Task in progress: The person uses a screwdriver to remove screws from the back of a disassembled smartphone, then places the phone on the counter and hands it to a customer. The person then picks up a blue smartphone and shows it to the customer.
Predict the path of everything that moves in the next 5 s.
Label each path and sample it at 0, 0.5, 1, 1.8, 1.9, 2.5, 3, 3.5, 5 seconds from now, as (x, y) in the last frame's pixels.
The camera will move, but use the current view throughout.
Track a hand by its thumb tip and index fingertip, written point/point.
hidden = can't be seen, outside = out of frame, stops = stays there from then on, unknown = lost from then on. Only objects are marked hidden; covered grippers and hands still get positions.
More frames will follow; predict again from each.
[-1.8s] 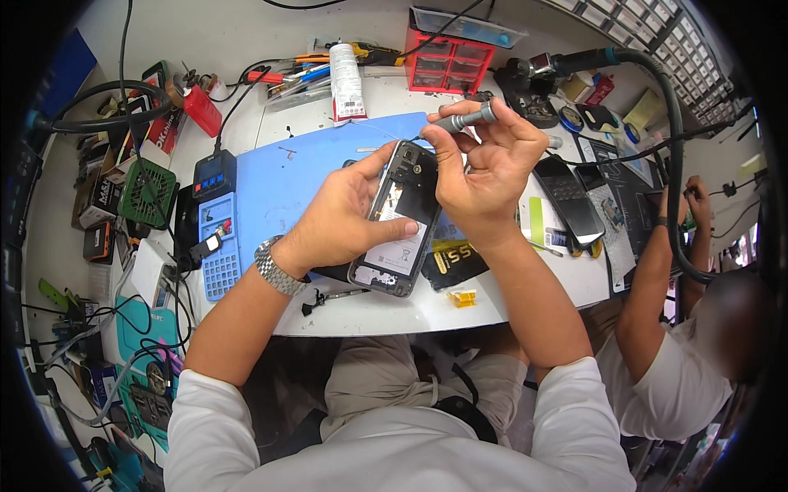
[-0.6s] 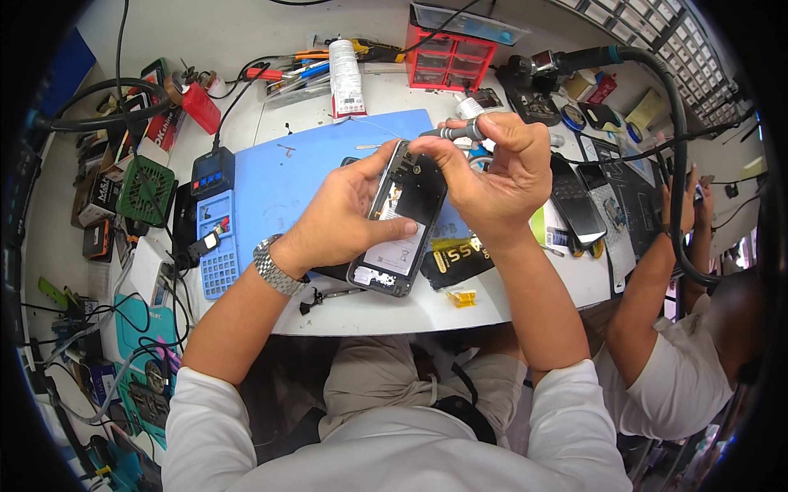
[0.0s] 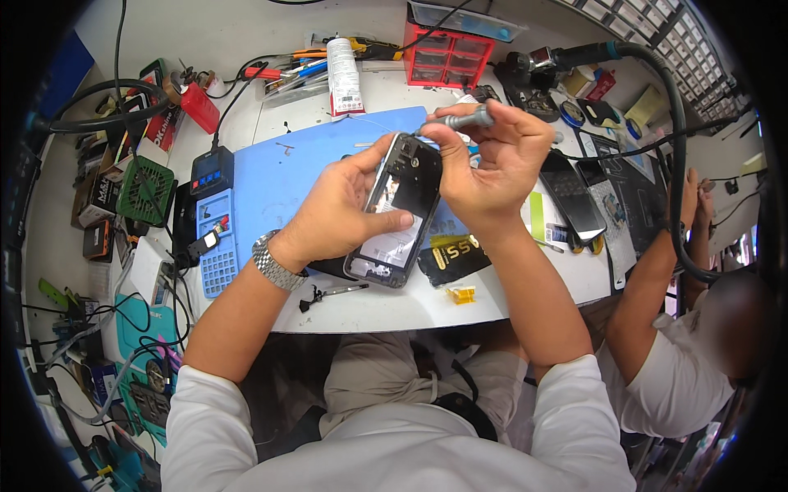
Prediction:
open smartphone with exposed battery: (396, 210) (309, 120) (309, 119) (319, 121) (321, 124) (325, 128) (326, 128) (342, 134) (358, 148)
gray precision screwdriver: (456, 122) (452, 118) (454, 123) (456, 125) (458, 123) (460, 126) (448, 133) (430, 129) hidden
left hand: (408, 218)/(398, 136) (315, 130)/(251, 95) (322, 131)/(241, 91) (333, 138)/(253, 99) (331, 139)/(253, 100) (335, 140)/(258, 97) (337, 141)/(268, 102) (351, 147)/(291, 103) (363, 157)/(331, 108)
right hand: (438, 126)/(491, 99) (442, 120)/(469, 93) (447, 122)/(470, 94) (446, 120)/(461, 92) (447, 126)/(444, 108) (447, 145)/(444, 123) (438, 138)/(450, 100) (413, 137)/(459, 98) unknown

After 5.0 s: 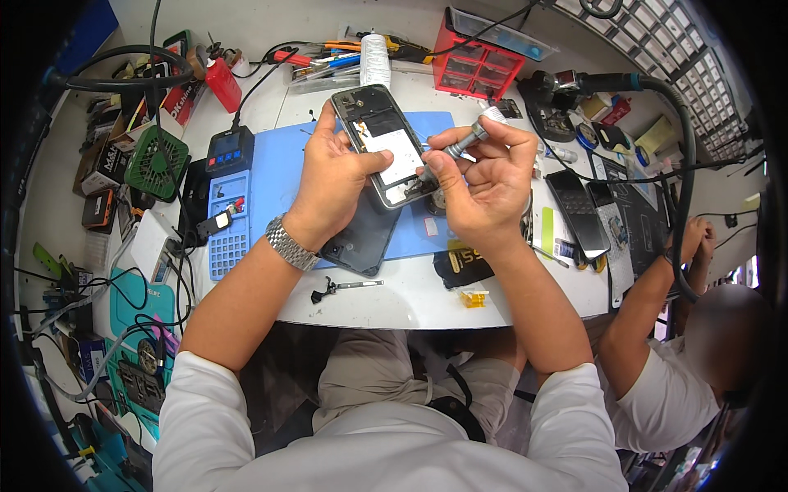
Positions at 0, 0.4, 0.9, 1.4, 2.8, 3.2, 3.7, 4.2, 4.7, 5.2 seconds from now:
open smartphone with exposed battery: (385, 145) (385, 144) (384, 145) (382, 144) (365, 132) (367, 131) (365, 129) (353, 121) (377, 129) (396, 146)
gray precision screwdriver: hidden (453, 153) (449, 158) (447, 160) (437, 170) (437, 155) (439, 164) (456, 139) (449, 173) (440, 114)
left hand: (391, 154)/(362, 102) (391, 152)/(361, 101) (391, 153)/(364, 104) (391, 152)/(361, 101) (377, 145)/(316, 91) (379, 144)/(322, 90) (377, 143)/(323, 93) (366, 128)/(325, 88) (389, 138)/(362, 84) (412, 159)/(411, 146)

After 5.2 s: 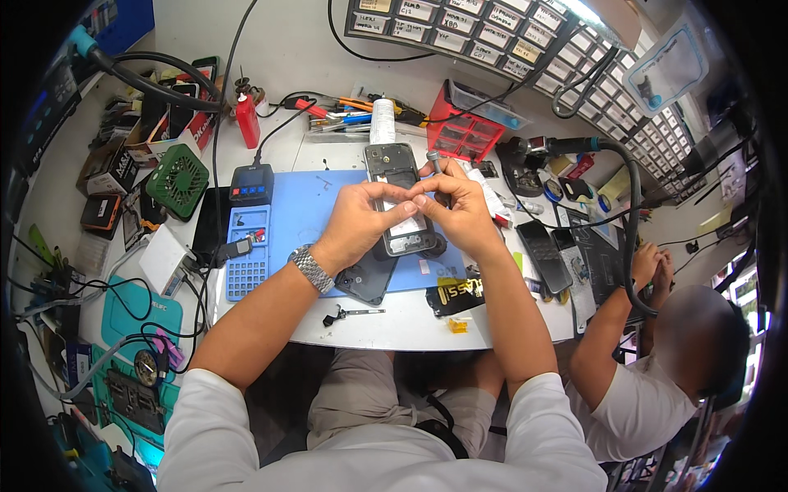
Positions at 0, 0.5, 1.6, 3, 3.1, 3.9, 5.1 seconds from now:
open smartphone with exposed battery: (400, 199) (405, 208) (403, 207) (411, 228) (410, 228) stops
gray precision screwdriver: (438, 176) (441, 179) (460, 184) (480, 176) (480, 176) (470, 173) (464, 176)
left hand: (414, 210)/(411, 200) (406, 208)/(411, 207) (410, 207)/(411, 202) (416, 237)/(390, 161) (415, 239)/(389, 169) (410, 235)/(396, 175) (414, 241)/(403, 184)
right hand: (415, 202)/(410, 192) (417, 213)/(409, 199) (439, 189)/(488, 157) (459, 178)/(507, 163) (458, 177)/(504, 164) (463, 172)/(482, 161) (455, 176)/(479, 161)

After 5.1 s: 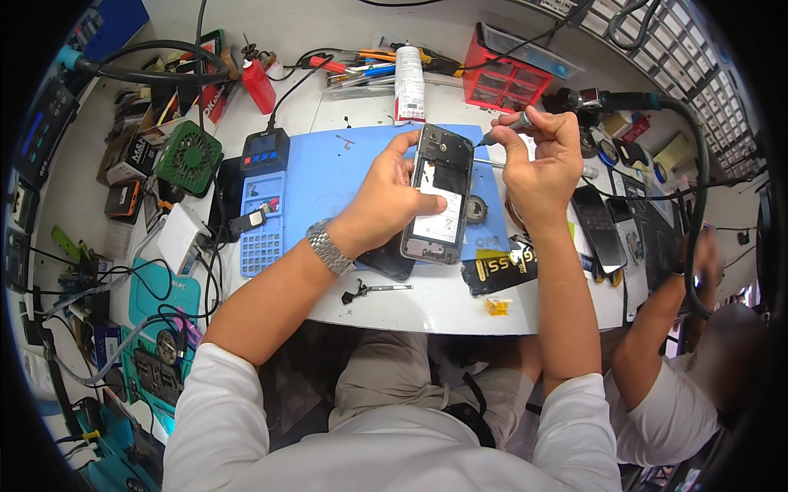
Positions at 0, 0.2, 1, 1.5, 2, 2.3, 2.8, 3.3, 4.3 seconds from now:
open smartphone with exposed battery: (438, 194) (433, 186) (337, 119) (335, 114) (341, 115) (339, 116) (338, 116) (340, 119) (424, 177)
gray precision screwdriver: (505, 129) (506, 119) (537, 114) (502, 118) (489, 178) (489, 178) (507, 156) (522, 123) (529, 126)
round metal magnet screw holder: (475, 209) (475, 209) (475, 209) (475, 209) (474, 208) (467, 176) (462, 162) stops
left hand: (448, 206)/(435, 139) (441, 196)/(425, 130) (339, 112)/(303, 96) (337, 107)/(301, 98) (344, 109)/(309, 96) (342, 107)/(306, 97) (341, 109)/(305, 97) (343, 112)/(312, 97) (433, 175)/(414, 128)
right hand: (494, 128)/(522, 111) (504, 119)/(534, 100) (517, 114)/(530, 100) (488, 133)/(469, 124) (491, 220)/(481, 197) (489, 174)/(482, 163) (505, 175)/(500, 167) (513, 119)/(522, 88) (512, 118)/(561, 107)

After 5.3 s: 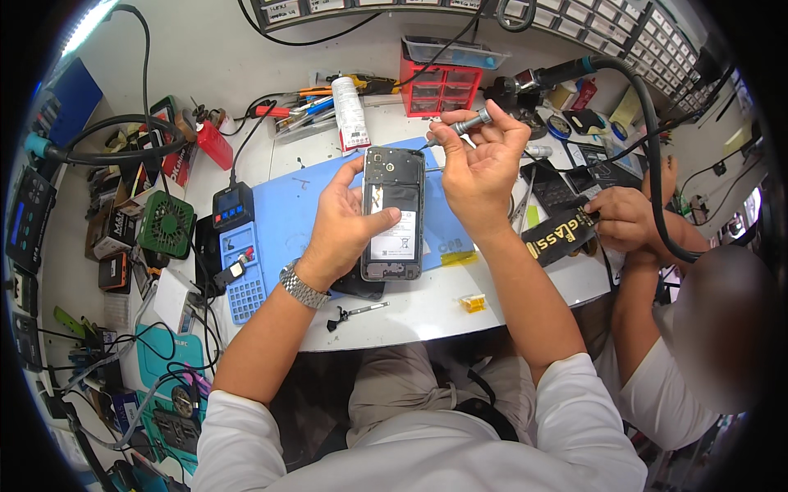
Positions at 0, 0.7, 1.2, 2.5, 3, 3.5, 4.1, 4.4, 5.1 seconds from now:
gray precision screwdriver: (458, 129) (435, 139) (431, 135) (439, 136) (448, 106) (445, 108) (423, 142) (422, 144) (418, 148)
left hand: (400, 214)/(379, 162) (399, 216)/(382, 166) (399, 213)/(377, 163) (400, 213)/(386, 169) (398, 208)/(383, 165) (397, 207)/(383, 166) (389, 182)/(382, 162) stops
right hand: (438, 132)/(481, 107) (438, 139)/(451, 112) (431, 138)/(449, 112) (432, 139)/(459, 109) (435, 108)/(455, 95) (444, 101)/(471, 88) (433, 136)/(455, 111) (431, 138)/(457, 110) (422, 149)/(452, 114)

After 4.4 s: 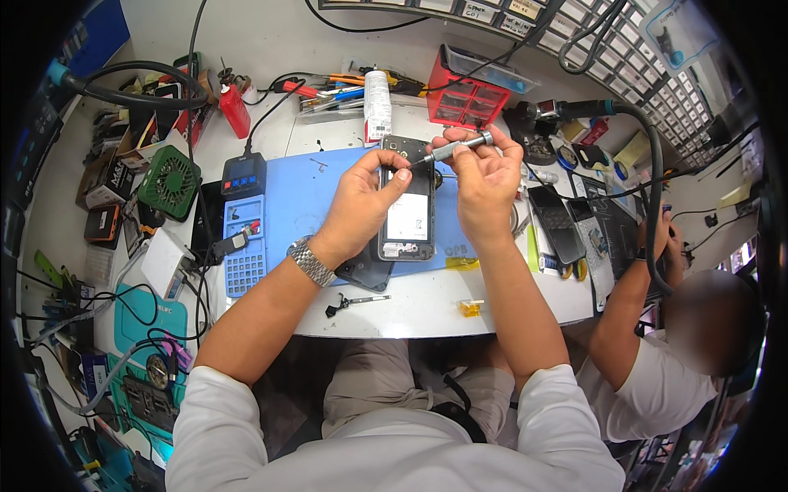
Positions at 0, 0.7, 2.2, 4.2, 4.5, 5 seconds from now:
open smartphone with exposed battery: (406, 199) (405, 201) (409, 215) (304, 138) (294, 133) (283, 117)
gray precision screwdriver: (449, 150) (448, 152) (436, 146) (440, 211) stops
left hand: (408, 175)/(406, 168) (407, 178)/(402, 170) (417, 210)/(412, 163) (297, 124)/(271, 112) (287, 122)/(270, 108) (273, 108)/(255, 92)
right hand: (459, 146)/(485, 125) (450, 155)/(484, 128) (429, 159)/(447, 142) (437, 224)/(440, 196) (400, 263)/(372, 251) (396, 261)/(383, 244)

